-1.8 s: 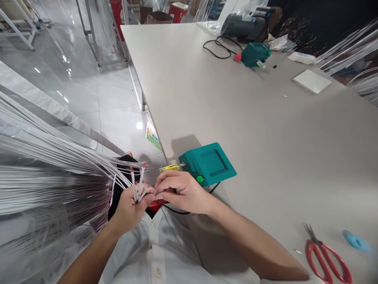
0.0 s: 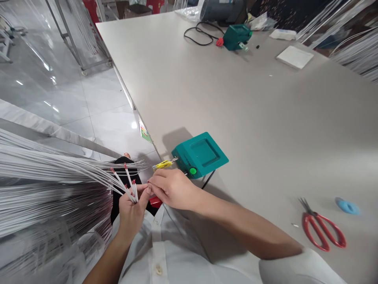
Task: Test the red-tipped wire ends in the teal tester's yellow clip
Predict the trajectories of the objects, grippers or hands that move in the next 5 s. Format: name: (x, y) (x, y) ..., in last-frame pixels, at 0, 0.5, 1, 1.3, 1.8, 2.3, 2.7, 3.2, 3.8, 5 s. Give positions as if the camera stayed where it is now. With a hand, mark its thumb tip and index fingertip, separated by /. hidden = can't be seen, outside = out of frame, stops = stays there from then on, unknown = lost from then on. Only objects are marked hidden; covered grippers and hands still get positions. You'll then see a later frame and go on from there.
bunch of red-tipped white wires: (131, 192) (128, 189) (131, 185) (133, 177) (135, 175) (137, 175) (131, 177) (125, 186) (130, 183) (128, 188)
left hand: (151, 188)/(152, 187) (147, 185)/(146, 183) (150, 184)/(149, 183) (151, 175)/(146, 164) (154, 174)/(149, 162) (155, 176)/(150, 165) (149, 177)/(145, 166) (147, 185)/(147, 186) (150, 184)/(149, 183) (147, 182)/(147, 180)
right hand: (151, 185)/(152, 188) (155, 184)/(155, 182) (162, 181)/(164, 181) (173, 164)/(164, 159) (171, 161)/(172, 165) (168, 170)/(167, 160) (168, 172)/(161, 155) (150, 185)/(145, 180) (150, 182)/(144, 182) (155, 178)/(147, 179)

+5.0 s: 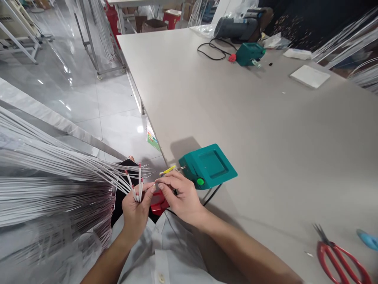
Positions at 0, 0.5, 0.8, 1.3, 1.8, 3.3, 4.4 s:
bunch of red-tipped white wires: (136, 190) (135, 192) (135, 192) (125, 191) (126, 197) (130, 194) (126, 190)
left hand: (154, 187)/(154, 185) (156, 190)/(157, 190) (155, 192)/(156, 191) (149, 192)/(151, 194) (148, 195)/(150, 196) (152, 191)/(151, 189) (149, 187)/(151, 187)
right hand: (163, 184)/(155, 183) (161, 185)/(159, 193) (162, 186)/(157, 183) (151, 189)/(150, 192) (151, 193)/(147, 195) (152, 184)/(148, 184) (161, 181)/(158, 184)

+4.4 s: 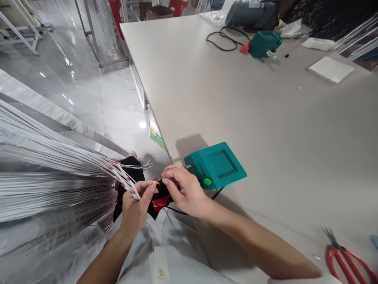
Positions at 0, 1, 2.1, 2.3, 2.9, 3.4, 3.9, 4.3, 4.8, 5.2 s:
bunch of red-tipped white wires: (131, 188) (136, 188) (133, 188) (136, 188) (134, 190) (134, 188) (140, 179) (145, 176) (149, 177) (139, 179)
yellow clip: (179, 165) (179, 165) (179, 165) (179, 165) (179, 165) (179, 165) (173, 171) stops
left hand: (154, 185)/(156, 185) (156, 187)/(158, 186) (153, 185)/(152, 184) (156, 186)/(156, 185) (155, 186)/(155, 185) (155, 184)/(153, 184) (159, 178)/(156, 167) (165, 176)/(161, 165) (166, 178)/(161, 166) (156, 180)/(151, 169)
right hand: (167, 179)/(164, 183) (173, 173)/(169, 177) (161, 180)/(158, 179) (160, 184)/(156, 186) (160, 185)/(157, 178) (167, 186)/(165, 191) (182, 168)/(176, 165) (181, 166)/(181, 169) (178, 176)/(172, 157) (173, 182)/(171, 160)

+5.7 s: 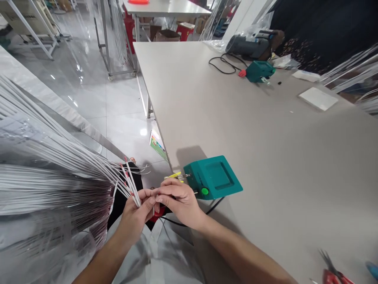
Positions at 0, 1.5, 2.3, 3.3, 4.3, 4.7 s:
left hand: (156, 197)/(158, 203) (155, 191)/(153, 188) (154, 192)/(156, 193) (152, 191)/(152, 195) (152, 193)/(153, 192) (152, 192)/(154, 190)
right hand: (157, 197)/(153, 198) (154, 196)/(150, 198) (164, 185)/(158, 190) (154, 186)/(152, 191) (157, 186)/(154, 197) (161, 192)/(160, 191)

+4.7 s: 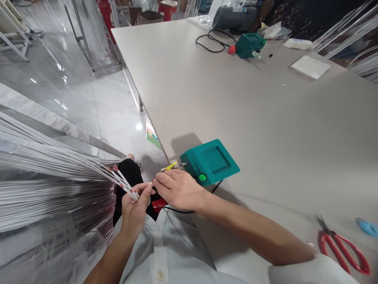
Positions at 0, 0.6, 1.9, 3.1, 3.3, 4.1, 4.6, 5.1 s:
bunch of red-tipped white wires: (129, 189) (135, 190) (133, 184) (143, 178) (140, 179) (135, 186) (144, 183) (124, 181)
left hand: (149, 187)/(151, 184) (158, 193)/(157, 191) (154, 183)/(147, 168) (163, 178)/(157, 167) (158, 179)/(152, 168) (157, 186)/(155, 184) (165, 191)/(163, 190) (139, 178)/(142, 169)
right hand: (157, 185)/(157, 185) (156, 185)/(155, 188) (176, 170)/(170, 161) (176, 173)/(168, 157) (173, 181)/(167, 158) (159, 182)/(155, 183) (151, 188)/(146, 190) (158, 180)/(155, 187)

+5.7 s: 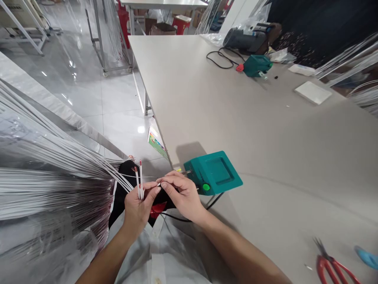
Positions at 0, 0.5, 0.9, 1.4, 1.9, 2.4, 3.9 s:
bunch of red-tipped white wires: (139, 188) (139, 191) (134, 190) (138, 192) (135, 189) (134, 192) (128, 195)
left hand: (158, 188)/(158, 184) (159, 189)/(159, 188) (157, 189)/(157, 191) (159, 196)/(162, 199) (156, 193)/(156, 192) (159, 193)/(161, 195) (155, 191)/(154, 191)
right hand: (163, 183)/(157, 184) (162, 182)/(157, 188) (165, 184)/(160, 188) (165, 194)/(162, 199) (159, 188)/(158, 193) (160, 187)/(160, 191) (160, 184)/(158, 190)

